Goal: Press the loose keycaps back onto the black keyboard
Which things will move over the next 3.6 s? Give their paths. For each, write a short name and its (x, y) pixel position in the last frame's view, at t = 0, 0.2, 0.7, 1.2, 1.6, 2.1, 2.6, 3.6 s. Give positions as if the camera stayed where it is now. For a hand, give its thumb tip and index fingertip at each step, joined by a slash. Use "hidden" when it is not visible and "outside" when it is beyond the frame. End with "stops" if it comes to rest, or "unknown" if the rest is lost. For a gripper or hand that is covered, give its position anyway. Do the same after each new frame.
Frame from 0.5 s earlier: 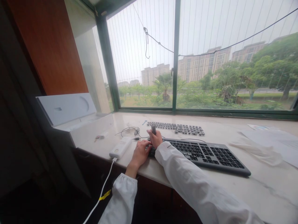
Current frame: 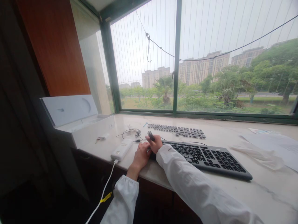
dark gray prying tool: (151, 136) (150, 140) (155, 131) (153, 136) (154, 139) hidden hidden (153, 138)
left hand: (150, 149)/(154, 146) (150, 149)/(152, 145) (148, 145)/(150, 142) (149, 145)/(150, 142) (145, 142)/(145, 140) (152, 129)/(152, 129) (152, 128)/(152, 127) (148, 129)/(147, 129)
right hand: (146, 136)/(152, 143) (145, 138)/(151, 145) (151, 132)/(155, 139) (148, 142)/(152, 144) (157, 142)/(159, 141) (160, 145)/(159, 141) (159, 145)/(158, 141) (157, 142)/(157, 141)

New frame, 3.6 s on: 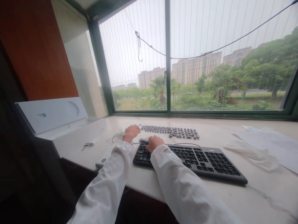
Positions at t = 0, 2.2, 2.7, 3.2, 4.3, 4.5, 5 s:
dark gray prying tool: (144, 142) (139, 136) (136, 144) (135, 146) (162, 147) stops
black keycap: hidden hidden hidden hidden (136, 149) (139, 141) (142, 128)
left hand: (140, 132)/(139, 131) (139, 153)/(141, 151) (136, 154)/(138, 149) unknown
right hand: (148, 146)/(149, 144) (132, 138)/(139, 145) (128, 145)/(138, 150) (127, 144)/(136, 152) (162, 146)/(165, 149) (163, 146)/(166, 148) (165, 148)/(167, 148)

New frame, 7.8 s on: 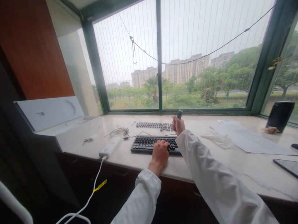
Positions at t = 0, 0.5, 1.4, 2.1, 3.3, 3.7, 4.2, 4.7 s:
dark gray prying tool: (180, 115) (179, 128) (175, 127) (166, 133) (173, 130) (169, 133) stops
left hand: (165, 147)/(171, 145) (165, 146)/(170, 146) (166, 144)/(169, 145) (170, 148)/(168, 146) (166, 140)/(165, 138) (165, 141)/(164, 135) (164, 140)/(162, 137) (164, 140)/(163, 138)
right hand: (171, 116)/(177, 121) (171, 127)/(176, 134) (168, 127)/(173, 134) (161, 131)/(166, 138) (168, 130)/(174, 137) (163, 137)/(164, 140) (164, 137)/(162, 138) (165, 134)/(166, 137)

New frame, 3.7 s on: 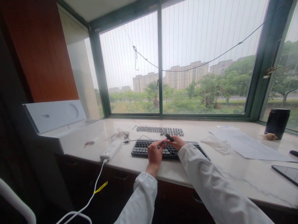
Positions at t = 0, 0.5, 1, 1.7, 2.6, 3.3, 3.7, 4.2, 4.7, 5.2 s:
dark gray prying tool: (169, 138) (169, 137) (170, 137) (173, 135) (172, 134) (170, 135) (170, 135) (169, 136) (170, 135) (174, 133)
black keycap: (159, 146) (159, 145) (160, 145) (164, 145) (160, 129) hidden hidden hidden hidden hidden
left hand: (165, 145)/(164, 140) (164, 145)/(162, 141) (165, 145)/(163, 142) (167, 146)/(166, 143) (160, 131)/(159, 129) (160, 133)/(159, 131) (160, 134)/(160, 132) (160, 134)/(159, 132) (162, 133)/(161, 132) (168, 152)/(167, 149)
right hand: (164, 141)/(164, 144) (164, 142)/(163, 142) (166, 139)/(166, 142) (175, 137)/(175, 139) (176, 137)/(176, 138) (174, 138)/(174, 139) (174, 138)/(175, 139) (174, 138)/(174, 140) (174, 137)/(174, 139) (174, 134)/(174, 136)

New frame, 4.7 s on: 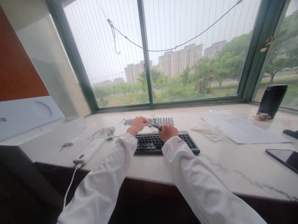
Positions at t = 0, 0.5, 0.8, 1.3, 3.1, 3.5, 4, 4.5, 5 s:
dark gray prying tool: (157, 127) (160, 124) (160, 123) (160, 125) (156, 128) (166, 121) (159, 123) (153, 125) (149, 133)
left hand: (148, 125)/(148, 124) (152, 147)/(152, 144) (153, 149)/(151, 145) (153, 149)/(151, 145) (150, 147)/(151, 145) stops
right hand: (160, 129)/(161, 131) (160, 125)/(161, 127) (153, 123)/(155, 132) (151, 124)/(157, 133) (147, 127)/(154, 134) (157, 120)/(163, 128) (151, 125)/(157, 131) (145, 127)/(151, 134) (140, 136)/(149, 142)

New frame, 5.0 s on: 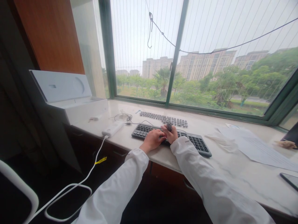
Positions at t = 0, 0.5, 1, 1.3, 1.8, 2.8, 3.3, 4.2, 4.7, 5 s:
dark gray prying tool: (169, 127) (170, 128) (169, 129) (169, 129) (165, 133) (167, 130) (165, 130) (167, 128) (170, 126) (171, 125)
black keycap: hidden hidden hidden hidden hidden (160, 134) (157, 131) stops
right hand: (161, 127)/(167, 134) (162, 127)/(168, 134) (162, 127)/(168, 134) (161, 128)/(168, 135) (158, 132)/(163, 138) (168, 132)/(167, 132) (166, 133)/(163, 131) (162, 129)/(167, 133) (168, 127)/(169, 127) (175, 127)/(175, 128)

